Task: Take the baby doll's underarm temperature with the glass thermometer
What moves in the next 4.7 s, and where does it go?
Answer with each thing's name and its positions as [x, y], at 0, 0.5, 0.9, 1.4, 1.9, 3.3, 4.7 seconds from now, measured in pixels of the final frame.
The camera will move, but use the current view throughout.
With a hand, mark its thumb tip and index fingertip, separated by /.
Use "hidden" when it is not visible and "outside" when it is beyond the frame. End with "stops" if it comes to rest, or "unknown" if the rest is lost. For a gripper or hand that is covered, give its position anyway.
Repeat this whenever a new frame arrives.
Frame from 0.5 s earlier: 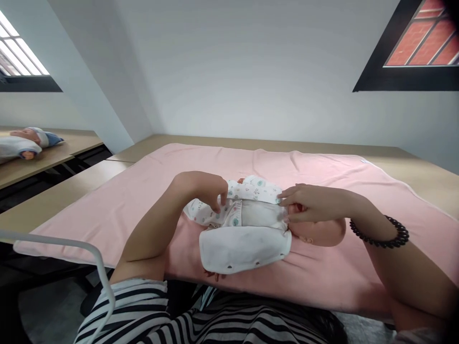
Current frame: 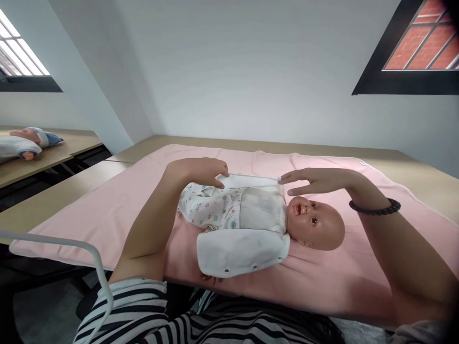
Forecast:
glass thermometer with blue end: hidden hidden hidden [274, 185] [277, 160] [292, 126] [292, 128]
left hand: [225, 186]/[228, 180] [238, 174]/[239, 171] [237, 179]/[234, 173] [236, 162]/[235, 155] [245, 158]/[242, 160] [255, 125]/[255, 127] [254, 127]/[255, 130]
right hand: [292, 195]/[278, 183] [286, 182]/[278, 185] [282, 187]/[280, 188] [280, 191]/[281, 190] [297, 152]/[297, 156] [334, 128]/[333, 132] [343, 126]/[341, 126]

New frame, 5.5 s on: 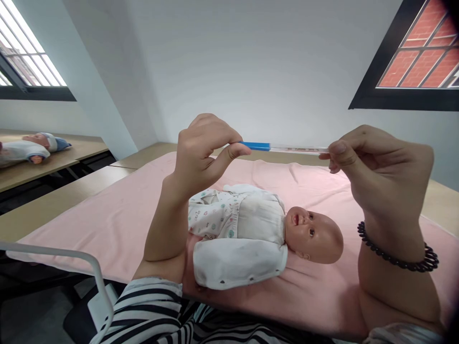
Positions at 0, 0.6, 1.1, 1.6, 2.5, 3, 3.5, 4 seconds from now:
glass thermometer with blue end: [285, 149] [281, 148] [280, 150] [308, 141] [330, 135] [324, 146] [296, 178] [286, 179]
left hand: [252, 146]/[241, 156] [251, 143]/[247, 147] [257, 152]/[247, 147] [237, 151]/[231, 154] [232, 188]/[231, 187] stops
right hand: [335, 140]/[328, 165] [320, 152]/[320, 148] [322, 149]/[326, 150] unknown

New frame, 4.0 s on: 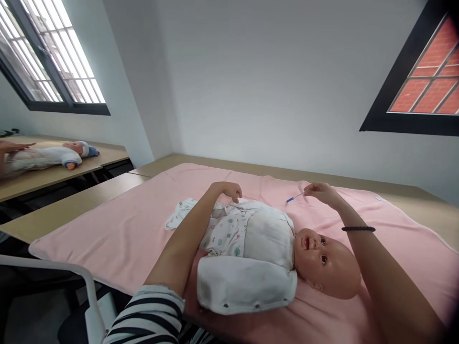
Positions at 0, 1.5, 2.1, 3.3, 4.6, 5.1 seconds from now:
glass thermometer with blue end: [296, 197] [295, 191] [297, 216] hidden [295, 220] [295, 220]
white patterned baby onesie: [243, 251] [243, 251] [243, 251] [243, 248] [244, 258] [237, 243]
left hand: [237, 203]/[241, 199] [238, 205]/[247, 200] [237, 206]/[247, 205] [224, 197]/[231, 197] unknown
right hand: [302, 194]/[306, 191] [309, 193]/[315, 195] [301, 215]/[290, 212] [311, 224]/[290, 221] [275, 323]/[260, 312] [288, 286]/[262, 276]

